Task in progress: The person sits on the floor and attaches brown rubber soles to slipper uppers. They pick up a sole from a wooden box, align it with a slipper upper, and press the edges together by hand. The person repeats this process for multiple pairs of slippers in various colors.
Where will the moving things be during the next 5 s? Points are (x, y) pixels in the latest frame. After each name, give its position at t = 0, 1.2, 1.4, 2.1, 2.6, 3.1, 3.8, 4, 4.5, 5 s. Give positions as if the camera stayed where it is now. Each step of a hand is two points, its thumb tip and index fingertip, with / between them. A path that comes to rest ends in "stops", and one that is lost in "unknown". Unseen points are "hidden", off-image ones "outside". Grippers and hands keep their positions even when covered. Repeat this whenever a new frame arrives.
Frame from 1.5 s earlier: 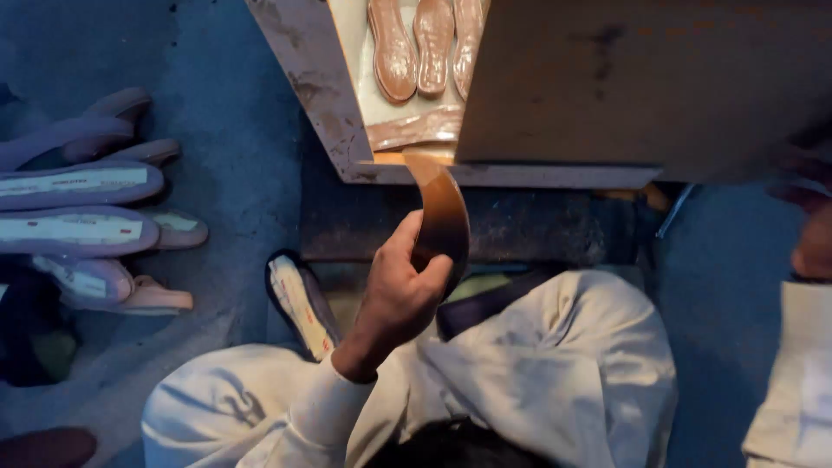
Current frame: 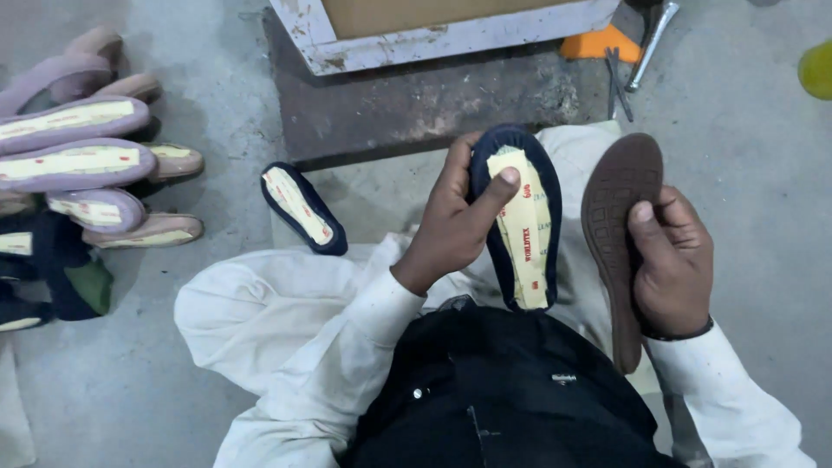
brown rubber sole: (621, 241) (548, 276) (542, 276) (631, 229) (599, 261) (577, 256) (570, 253) (582, 251) (585, 275) (573, 280)
navy slipper upper: (517, 218) (504, 214) (496, 206) (570, 207) (580, 229) (568, 224) (554, 234) (569, 228) (592, 225) (585, 207)
left hand: (511, 172)/(501, 133) (528, 202)/(536, 176) (519, 203)/(530, 179) (515, 260)/(493, 236) (544, 330)/(542, 240) (539, 326)/(538, 242) (537, 325)/(538, 242) (543, 319)/(544, 237) (612, 262)/(599, 184) (585, 218)/(595, 177)
right hand: (639, 207)/(626, 185) (558, 247)/(569, 207) (552, 250)/(563, 210) (681, 219)/(757, 161) (633, 229)/(674, 190) (605, 219)/(638, 187) (604, 209)/(622, 180) (614, 216)/(635, 184) (605, 261)/(626, 257) (598, 242)/(616, 198)

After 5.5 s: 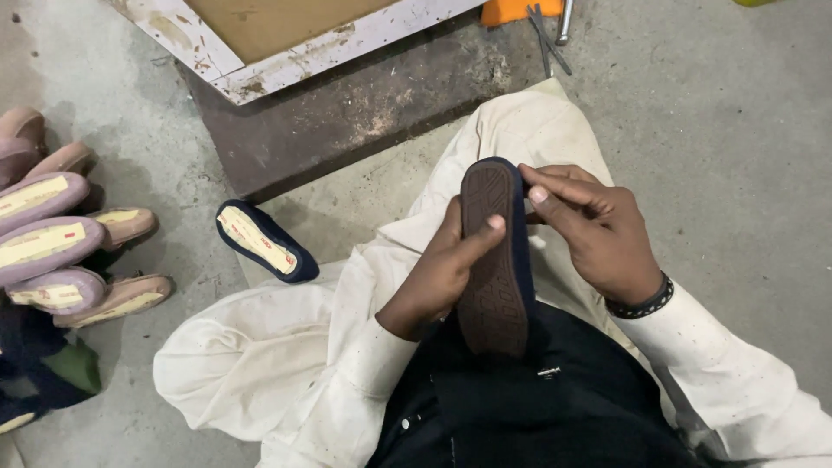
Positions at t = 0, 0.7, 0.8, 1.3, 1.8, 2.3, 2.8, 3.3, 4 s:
brown rubber sole: (491, 257) (489, 265) (480, 256) (460, 218) (502, 253) (475, 249) (493, 273) (518, 263) (472, 220)
navy slipper upper: (521, 254) (517, 261) (507, 250) (484, 201) (508, 227) (490, 231) (493, 231) (504, 213) (531, 272)
left hand: (498, 214)/(495, 191) (517, 255)/(483, 227) (508, 257)/(479, 227) (521, 256)/(471, 209) (466, 267)/(445, 204) (485, 251)/(450, 184) (481, 226)/(480, 201) (459, 180)/(486, 218) (397, 134)/(400, 164)
right hand: (532, 196)/(521, 168) (503, 214)/(510, 191) (516, 230)/(506, 210) (521, 279)/(521, 230) (561, 279)/(564, 225) (516, 297)/(526, 262) (482, 250)/(498, 214) (511, 153)/(511, 195) (491, 327)/(485, 238)

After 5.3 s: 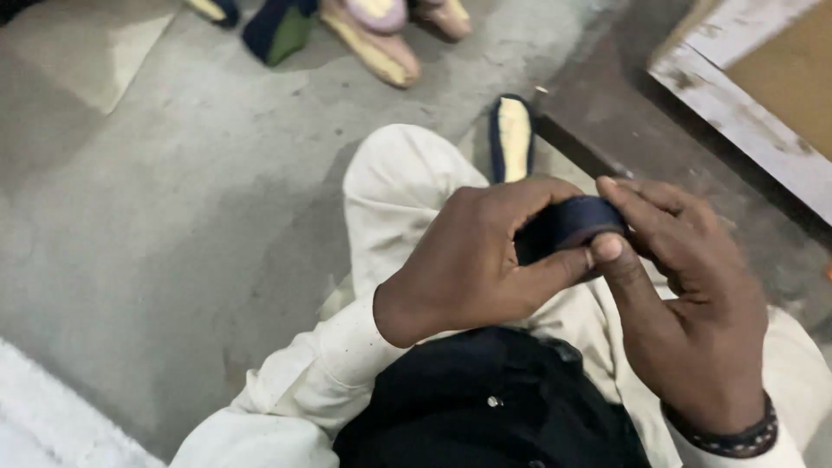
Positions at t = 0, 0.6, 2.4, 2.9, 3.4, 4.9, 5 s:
brown rubber sole: (588, 242) (170, 102) hidden hidden hidden hidden hidden
navy slipper upper: (569, 221) (158, 116) hidden hidden hidden hidden hidden
brown rubber sole: hidden hidden outside outside (776, 151) (808, 466) (766, 464)
navy slipper upper: (512, 138) (512, 138) (512, 138) (512, 138) (512, 138) (734, 396) (735, 379)
wooden box door: (786, 85) hidden hidden hidden outside outside outside
left hand: (590, 253)/(581, 214) (198, 121)/(185, 146) outside outside (746, 186)/(747, 166) (793, 362)/(800, 322) (797, 361)/(826, 331)
right hand: (597, 243)/(605, 188) (356, 192)/(347, 165) unknown

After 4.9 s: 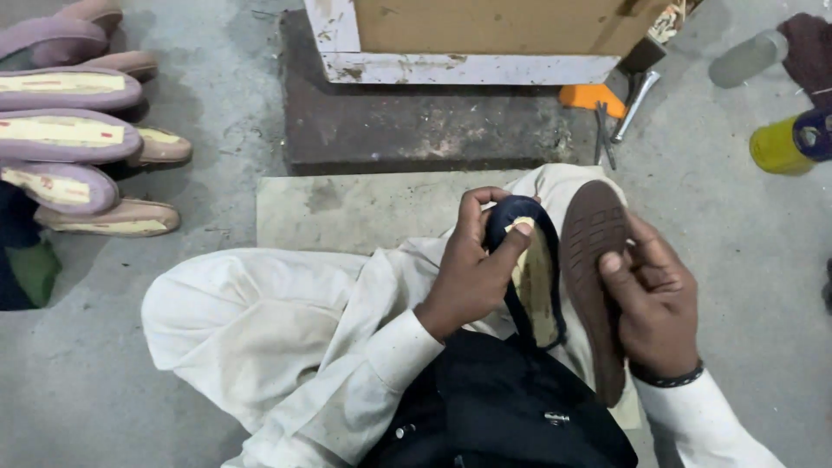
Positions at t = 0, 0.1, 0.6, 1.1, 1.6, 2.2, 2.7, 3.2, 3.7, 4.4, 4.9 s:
brown rubber sole: (595, 279) (573, 303) (558, 306) (563, 312) (553, 320) (626, 290) (599, 293) (588, 289) (590, 288) (622, 297) (621, 306)
navy slipper upper: (526, 270) (517, 258) (523, 227) (519, 233) (512, 239) (585, 267) (580, 267) (563, 271) (564, 269) (608, 250) (611, 250)
left hand: (520, 224)/(509, 190) (522, 221)/(524, 183) (496, 214)/(543, 201) (542, 236)/(547, 209) (544, 242)/(545, 219) (541, 341)/(514, 268) (553, 356)/(552, 273) (549, 354)/(548, 271) (547, 358)/(550, 275) (634, 281)/(607, 212) (629, 270)/(616, 219)
right hand: (602, 256)/(616, 204) (577, 276)/(593, 223) (555, 284)/(566, 230) (557, 291)/(568, 235) (543, 296)/(552, 241) (678, 270)/(719, 232) (630, 266)/(655, 237) (614, 261)/(637, 229) (621, 258)/(633, 224) (628, 288)/(629, 301) (616, 291)/(635, 288)

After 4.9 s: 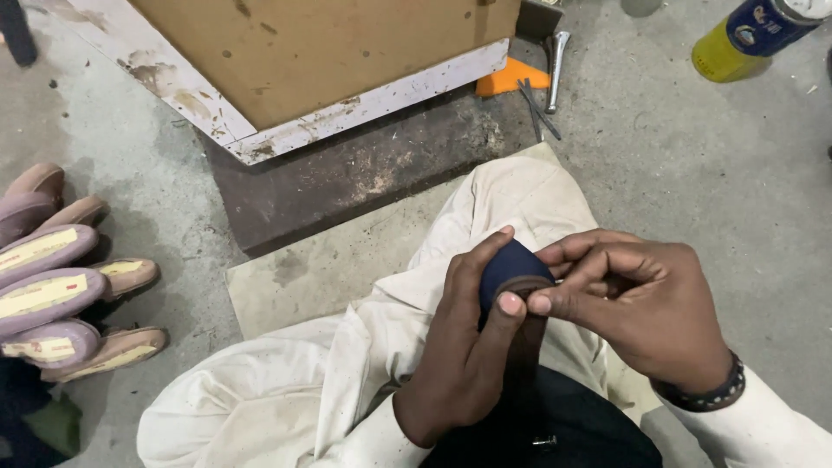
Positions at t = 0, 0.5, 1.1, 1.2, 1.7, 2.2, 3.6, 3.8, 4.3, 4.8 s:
brown rubber sole: (524, 331) (482, 333) (499, 322) (504, 317) (485, 313) (458, 300) (463, 317) (455, 309) (455, 313) (454, 338)
navy slipper upper: (512, 266) (512, 319) (472, 285) (476, 278) (460, 275) (481, 283) (489, 299) (478, 299) (473, 297) (450, 288)
left hand: (510, 298)/(502, 236) (474, 272)/(472, 232) (486, 282)/(472, 269) (488, 285)/(470, 273) (480, 268)/(477, 266) (463, 294)/(470, 271) (442, 309)/(431, 255) (447, 310)/(425, 237) (465, 317)/(428, 254) (441, 306)/(427, 269)
right hand: (534, 304)/(553, 296) (505, 241)/(498, 217) (506, 316)/(519, 277) (505, 321)/(522, 288) (493, 285)/(508, 265) (485, 377)/(497, 283) (536, 363)/(528, 315) (514, 374)/(511, 328) (482, 346)/(503, 320) (455, 318)/(470, 293)

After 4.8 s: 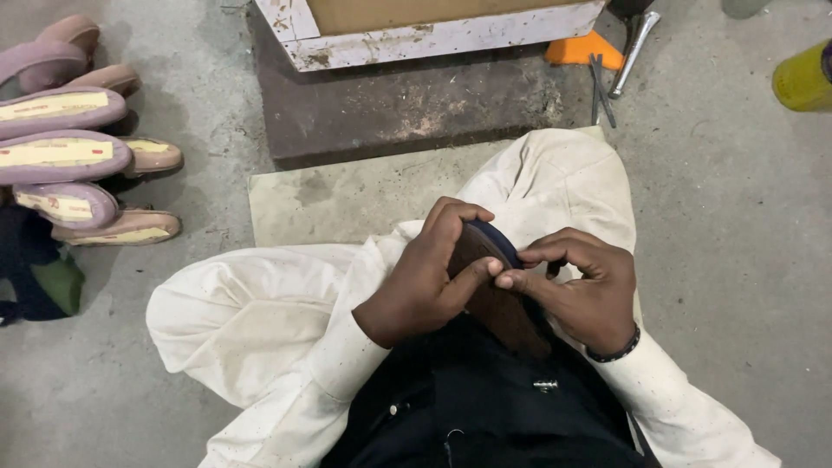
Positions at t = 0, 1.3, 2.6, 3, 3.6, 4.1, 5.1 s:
brown rubber sole: (497, 292) (503, 231) (171, 332) (20, 400) hidden hidden hidden
navy slipper upper: (504, 244) (547, 282) (142, 330) (19, 425) hidden hidden hidden
lilac slipper upper: (65, 205) (65, 205) (65, 205) (65, 205) (65, 205) (65, 205) (138, 193)
left hand: (495, 259)/(489, 219) (446, 112)/(461, 186) (127, 342)/(144, 331) (53, 419)/(71, 431) (98, 289)/(119, 281) (66, 195)/(77, 188) (73, 198)/(47, 144)
right hand: (499, 275)/(520, 254) (504, 332)/(517, 241) (216, 341)/(162, 302) (146, 407)/(118, 391) (123, 305)/(122, 319) (116, 207)/(109, 204) (164, 172)/(149, 150)

